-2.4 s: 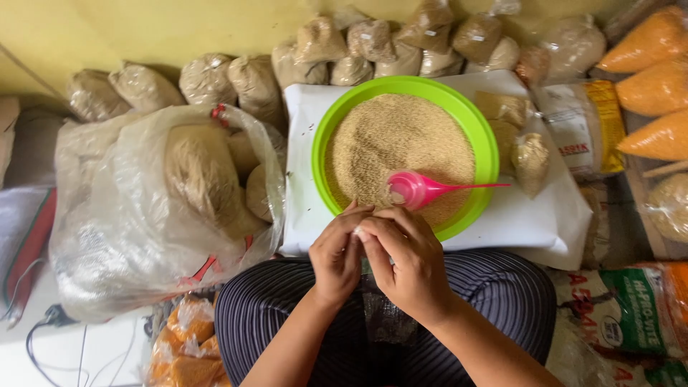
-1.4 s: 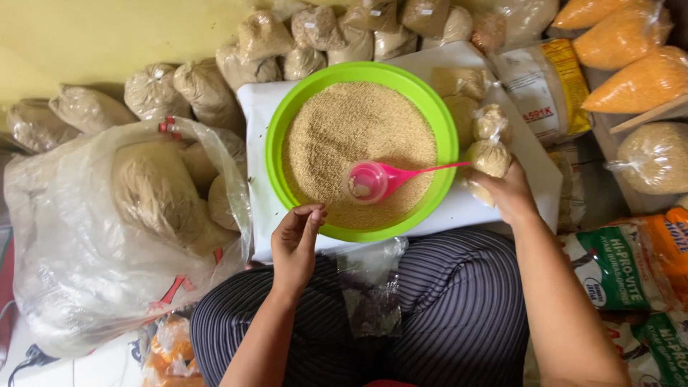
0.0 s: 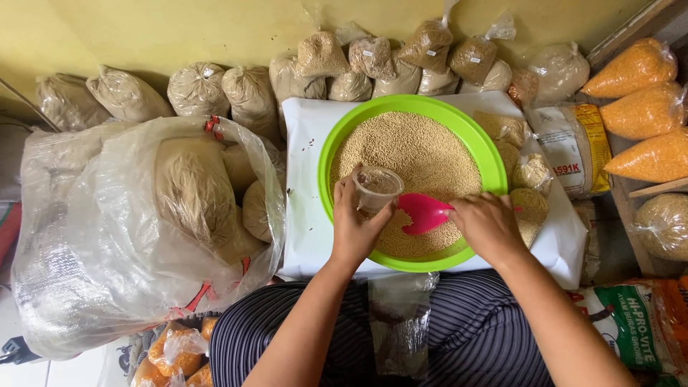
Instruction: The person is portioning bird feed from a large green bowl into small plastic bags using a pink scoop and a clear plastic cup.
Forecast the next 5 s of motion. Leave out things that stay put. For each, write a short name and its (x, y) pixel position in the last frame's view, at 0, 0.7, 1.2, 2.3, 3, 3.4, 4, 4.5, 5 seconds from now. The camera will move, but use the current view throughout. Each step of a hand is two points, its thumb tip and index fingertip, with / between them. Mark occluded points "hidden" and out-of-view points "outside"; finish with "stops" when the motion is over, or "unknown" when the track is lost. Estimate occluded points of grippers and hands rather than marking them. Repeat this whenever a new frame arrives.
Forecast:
pink plastic scoop: (426, 213) (457, 175) (437, 175) (422, 175) (436, 202) (446, 178) (432, 173) (444, 181) (457, 182)
clear plastic cup: (376, 188) (393, 196) stops
left hand: (398, 202)/(359, 164) (402, 219)/(376, 179) (408, 222)/(379, 184) (400, 225)/(381, 186) (400, 215)/(374, 182) (401, 220)/(378, 182) (403, 221)/(378, 188) (399, 218)/(373, 183) (400, 224)/(374, 182)
right hand: (451, 209)/(451, 208) (484, 188)/(479, 187) (474, 193)/(473, 186) (459, 190)/(460, 174) (462, 213)/(460, 216) (483, 197)/(486, 191) (472, 193)/(471, 178) (475, 196)/(469, 185) (495, 200)/(496, 191)

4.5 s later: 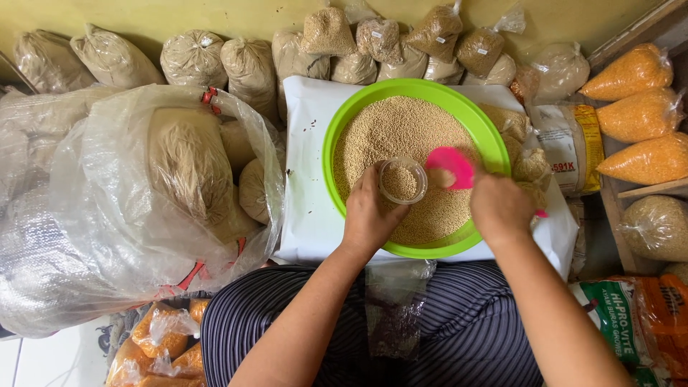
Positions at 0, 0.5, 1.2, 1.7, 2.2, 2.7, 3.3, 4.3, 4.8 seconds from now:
pink plastic scoop: (451, 169) (468, 169) (445, 162) (441, 160) (458, 158) (471, 174) (452, 162) (432, 200) (462, 165)
right hand: (481, 185)/(474, 175) (504, 188)/(503, 181) (483, 184)/(486, 171) (482, 183)/(482, 168) (486, 176)/(487, 164) (505, 192)/(507, 184) (491, 183)/(493, 171) (445, 207)/(439, 209) (499, 187)/(498, 170)

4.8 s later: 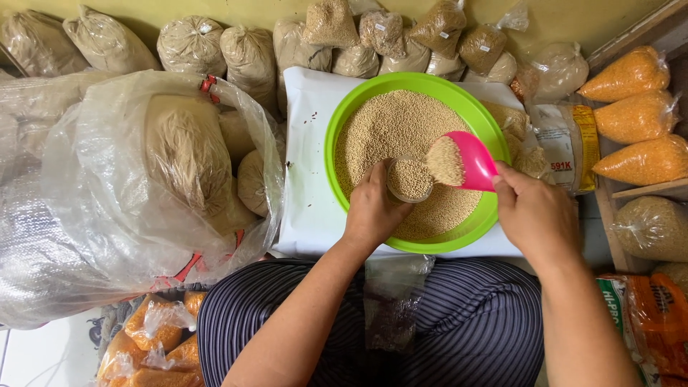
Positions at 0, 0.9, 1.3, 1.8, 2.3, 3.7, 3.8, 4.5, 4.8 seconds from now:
pink plastic scoop: (464, 161) (446, 161) (446, 152) (444, 197) (450, 167) (460, 167) (458, 162) (419, 163) (431, 159)
left hand: (411, 202)/(387, 161) (412, 202)/(387, 162) (416, 207)/(391, 164) (410, 206)/(389, 163) (412, 204)/(385, 162) (414, 206)/(392, 163) (414, 206)/(393, 164) (413, 208)/(397, 189) (413, 208)/(399, 179)
right hand: (501, 183)/(500, 167) (486, 184)/(486, 164) (489, 176)/(488, 149) (463, 209)/(458, 216) (490, 189)/(490, 169) (492, 198)/(492, 170) (491, 194)/(492, 165) (451, 188)/(449, 162) (462, 185)/(462, 157)

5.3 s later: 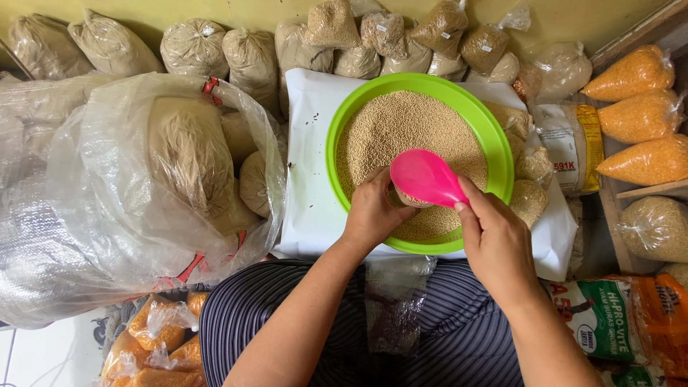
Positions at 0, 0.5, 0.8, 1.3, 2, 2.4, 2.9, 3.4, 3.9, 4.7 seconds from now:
pink plastic scoop: (425, 177) (424, 171) (451, 170) (437, 179) (460, 156) (457, 156) (465, 160) (451, 170) (443, 168) (443, 168)
right hand: (458, 205)/(456, 176) (456, 200)/(454, 172) (487, 202)/(485, 172) (468, 207)/(470, 179) (490, 189)/(493, 159) (488, 189)/(490, 160) (496, 193)/(498, 163) (477, 190)/(475, 169) (466, 181)/(432, 158) (410, 210)/(438, 157)

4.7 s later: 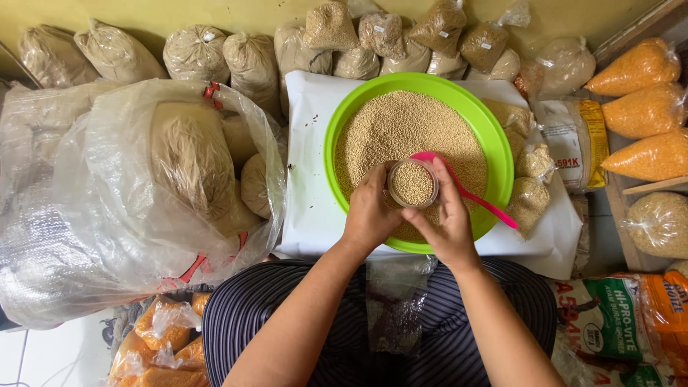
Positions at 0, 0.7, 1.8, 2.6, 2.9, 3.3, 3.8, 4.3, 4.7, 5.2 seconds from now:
clear plastic cup: (412, 184) (405, 196) (413, 189) (413, 189) (413, 189) (413, 189) (412, 193) (411, 197) (468, 184) (482, 161)
small clear plastic bag: (397, 304) (397, 304) (393, 296) (418, 220) (426, 223) (412, 208) (397, 199) (386, 143) (402, 151) (427, 152)
left hand: (413, 207)/(394, 165) (380, 195)/(398, 161) (398, 189)/(401, 169) (425, 223)/(431, 205) (419, 216)/(395, 232) (384, 197)/(413, 179) (359, 191)/(383, 159) (349, 160)/(381, 117) (374, 162)/(396, 161) (404, 162)/(442, 133)
right hand: (404, 209)/(432, 155) (389, 206)/(426, 175) (398, 355)/(391, 326) (436, 218)/(438, 212) (447, 213)/(432, 209) (444, 204)/(428, 195) (429, 201)/(419, 188) (401, 220)/(423, 175) (457, 213)/(480, 161) (463, 198)/(502, 126)

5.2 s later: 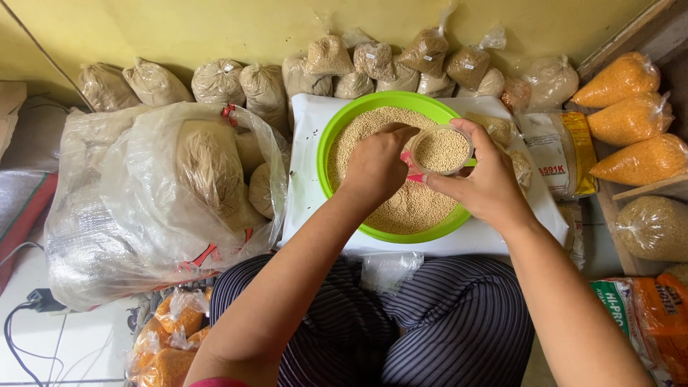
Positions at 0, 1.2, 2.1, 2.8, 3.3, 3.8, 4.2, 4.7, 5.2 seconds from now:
clear plastic cup: (441, 152) (435, 137) (429, 135) (427, 134) (424, 134) (420, 131) (414, 125) (401, 125) (405, 124)
small clear plastic bag: (409, 154) (406, 175) (402, 176) (403, 176) (406, 160) (404, 150) (397, 149) (394, 165) (393, 162)
left hand: (386, 159)/(417, 135) (395, 155)/(418, 128) (394, 156)/(415, 125) (393, 155)/(414, 121) (394, 153)/(411, 122) (390, 154)/(407, 120) (386, 156)/(398, 121) (387, 159)/(392, 134) (384, 157)/(389, 115)
right hand: (423, 179)/(455, 124) (424, 163)/(448, 110) (417, 164)/(441, 106) (413, 166)/(435, 105) (413, 163)/(430, 101) (409, 160)/(426, 100) (406, 157)/(414, 97) (404, 161)/(389, 101) (414, 153)/(396, 95)

